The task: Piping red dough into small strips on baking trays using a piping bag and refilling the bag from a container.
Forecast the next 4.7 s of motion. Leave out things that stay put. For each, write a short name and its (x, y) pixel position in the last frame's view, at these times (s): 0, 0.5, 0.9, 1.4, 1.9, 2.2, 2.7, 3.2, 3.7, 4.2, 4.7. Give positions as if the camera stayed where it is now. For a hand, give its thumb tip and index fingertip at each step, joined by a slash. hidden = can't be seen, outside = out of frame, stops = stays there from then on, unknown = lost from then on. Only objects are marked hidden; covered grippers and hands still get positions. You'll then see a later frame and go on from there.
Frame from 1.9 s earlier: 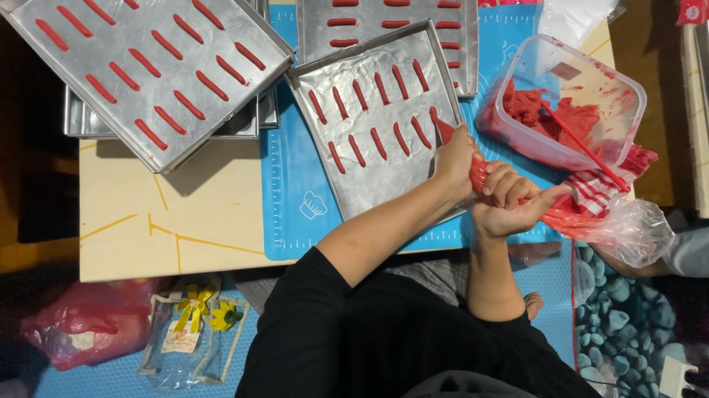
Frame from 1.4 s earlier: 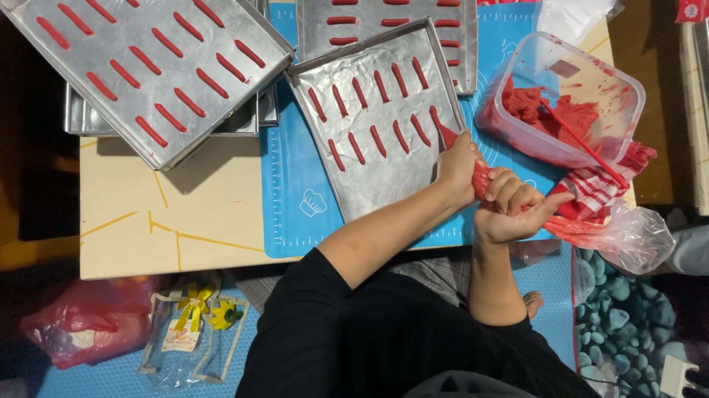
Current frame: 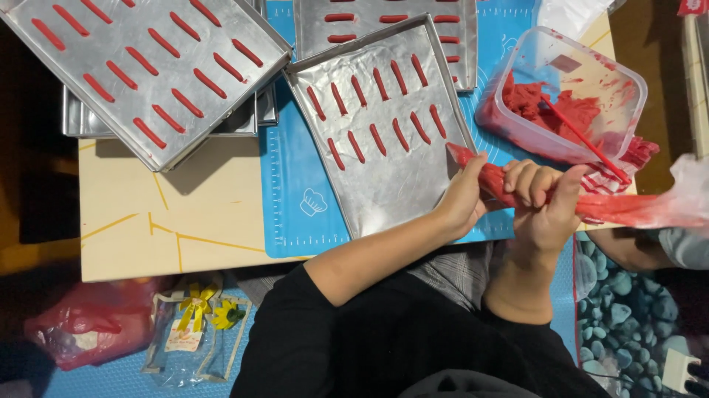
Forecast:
piping bag of red dough: (537, 196) (402, 183) (339, 172) (327, 171) (321, 170) (323, 170) (321, 169) (312, 177) (313, 173) stops
red spatula: (583, 139) (583, 139) (603, 133) (631, 171) (536, 150) (526, 148) (524, 149) (502, 144) (591, 135) (632, 115) (601, 132)
left hand: (483, 157)/(503, 169) (403, 130)/(415, 127) (346, 131)/(365, 127) (329, 128)/(353, 124) (322, 127)/(345, 123) (325, 128)/(349, 124) (324, 127)/(348, 123) (324, 127)/(336, 134) stops
right hand: (586, 173)/(543, 206) (635, 183)/(644, 188) (619, 154)/(638, 143) (698, 184)/(701, 169) (571, 141)/(583, 143) (560, 138)/(571, 141) (553, 143)/(564, 142) (515, 130)/(526, 139) (664, 123)/(659, 123) (683, 116)/(661, 116) (620, 139)/(622, 141)

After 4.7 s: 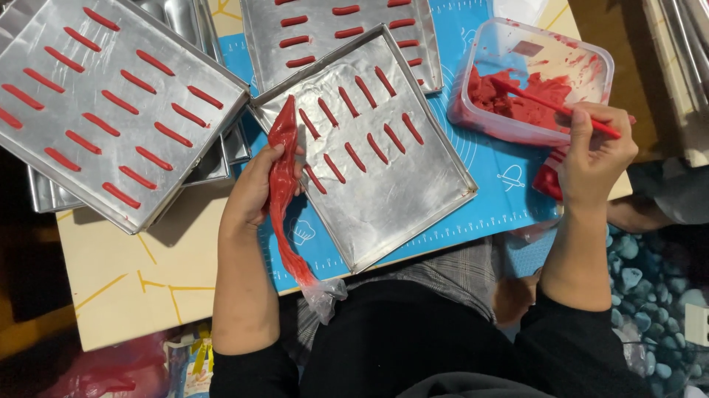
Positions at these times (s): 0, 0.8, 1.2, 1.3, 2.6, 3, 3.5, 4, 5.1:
red spatula: (556, 107) (587, 145) (485, 135) (483, 135) (522, 119) (491, 109) (477, 112) (519, 103) (451, 130)
right hand: (578, 111)/(580, 113) (641, 153)/(654, 147) (503, 130)/(519, 124) (499, 128)/(513, 123) (552, 99)/(570, 93) (512, 96)/(533, 85) (496, 99)/(516, 86) (544, 87)/(570, 80) (477, 114)/(494, 104)

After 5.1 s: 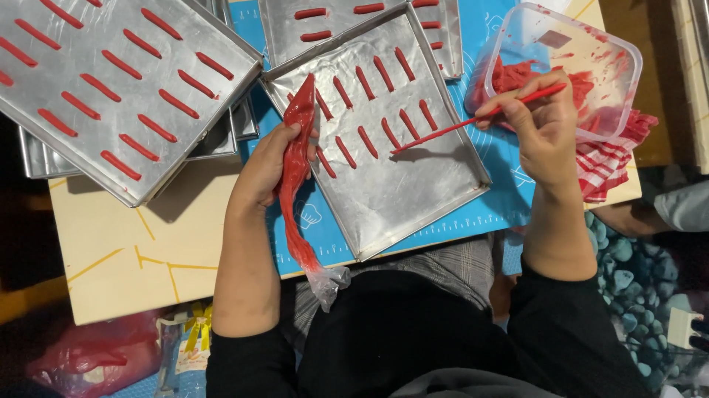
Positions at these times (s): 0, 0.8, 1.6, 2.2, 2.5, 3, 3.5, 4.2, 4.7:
red spatula: (480, 118) (493, 126) (603, 77) (592, 99) (595, 103) (581, 103) (618, 111) (455, 135) (466, 134)
right hand: (510, 104)/(530, 94) (525, 109)/(545, 103) (643, 77)/(655, 78) (611, 107)/(628, 105) (611, 116)/(629, 114) (588, 130)/(596, 117) outside/(676, 131) (503, 116)/(506, 113) (523, 115)/(526, 111)

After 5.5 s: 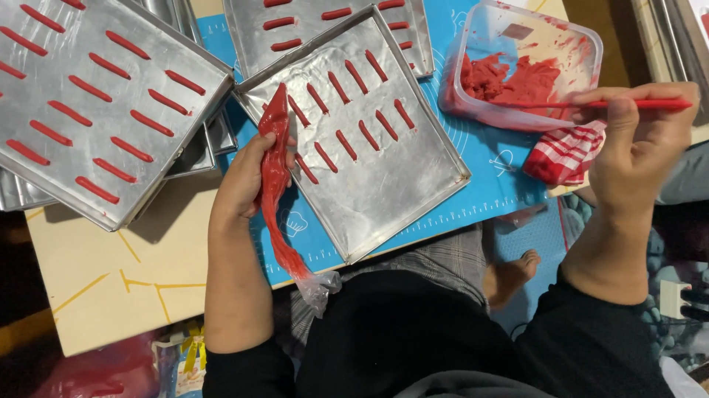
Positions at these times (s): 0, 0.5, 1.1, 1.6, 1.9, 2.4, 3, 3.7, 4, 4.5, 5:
piping bag of red dough: (274, 184) (273, 182) (275, 182) (276, 182) (275, 181) (275, 183) (274, 180) (275, 182) (277, 182) (277, 186) (295, 168)
red spatula: (587, 105) (606, 121) (606, 132) (624, 108) (604, 108) (529, 84) (622, 97) (554, 77) (568, 82) (562, 96) (545, 95)
left hand: (268, 135)/(292, 142) (268, 134)/(292, 140) (269, 134)/(293, 140) (270, 133)/(293, 139) (269, 134)/(293, 139) (271, 135)/(293, 140) (269, 133)/(291, 139) (269, 134)/(293, 140) (271, 134)/(294, 140) (272, 137)/(295, 144) (273, 120)/(280, 103)
right hand: (619, 92)/(638, 93) (640, 115)/(642, 108) (666, 133)/(667, 127) (695, 105)/(677, 93) (651, 90)/(661, 80) (549, 92)/(553, 82) (672, 85)/(677, 68) (588, 61)/(609, 63) (607, 72)/(625, 76) (584, 108)/(592, 103) (553, 156)/(566, 161)

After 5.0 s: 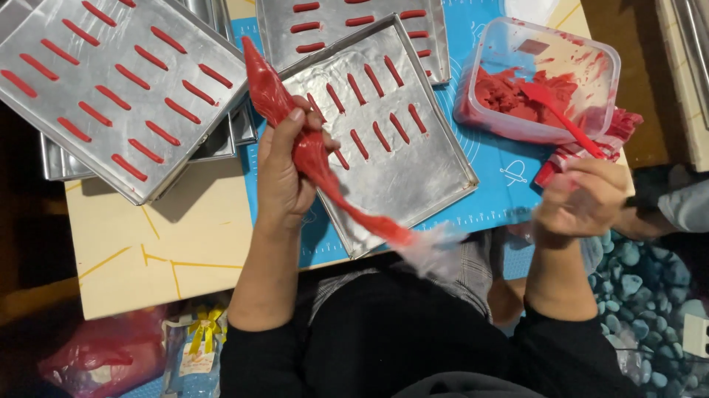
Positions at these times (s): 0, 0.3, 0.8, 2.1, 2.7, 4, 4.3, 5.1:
piping bag of red dough: (314, 164) (369, 166) (379, 199) (381, 186) (426, 238) (415, 244) (414, 244) (420, 251)
left hand: (298, 117)/(305, 104) (336, 116)/(335, 116) (368, 165)/(369, 173) (326, 145)/(331, 152) (373, 187)/(382, 200) (350, 183)/(361, 208) (351, 184)/(362, 209) (355, 191)/(366, 220)
right hand: (559, 171)/(571, 176) (401, 220)/(425, 176) (387, 210)/(410, 197) (444, 202)/(451, 187) (468, 230)/(429, 264) (452, 232)/(421, 270) (452, 232)/(423, 270) (459, 239)/(429, 278)

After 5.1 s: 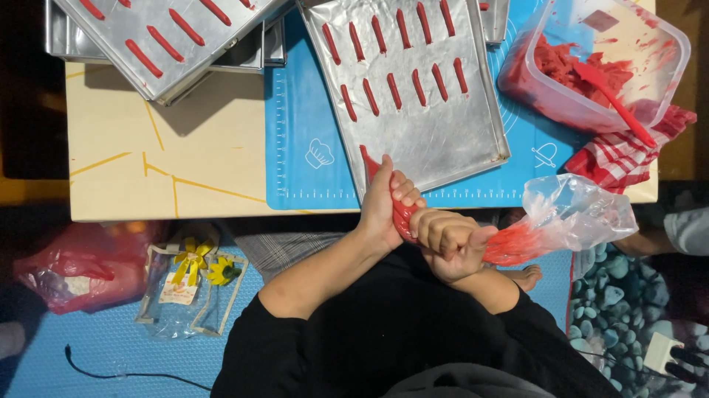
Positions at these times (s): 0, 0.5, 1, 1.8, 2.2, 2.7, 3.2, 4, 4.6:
piping bag of red dough: (445, 232) (450, 241) (453, 248) (458, 246) (475, 225) (472, 220) (483, 223) (472, 200) (471, 202)
left hand: (382, 155)/(389, 189) (385, 162)/(391, 200) (387, 170)/(392, 209) (393, 177)/(396, 211) (409, 183)/(421, 197) (409, 177)/(417, 179) (409, 150)/(429, 154) (393, 136)/(403, 143) (389, 139)/(401, 149)
right hand: (502, 230)/(453, 263) (508, 241)/(458, 272) (513, 246)/(461, 279) (523, 240)/(468, 276) (539, 205)/(486, 247) (539, 203)/(484, 243) (559, 231)/(495, 251) (534, 199)/(474, 225) (533, 201)/(476, 228)

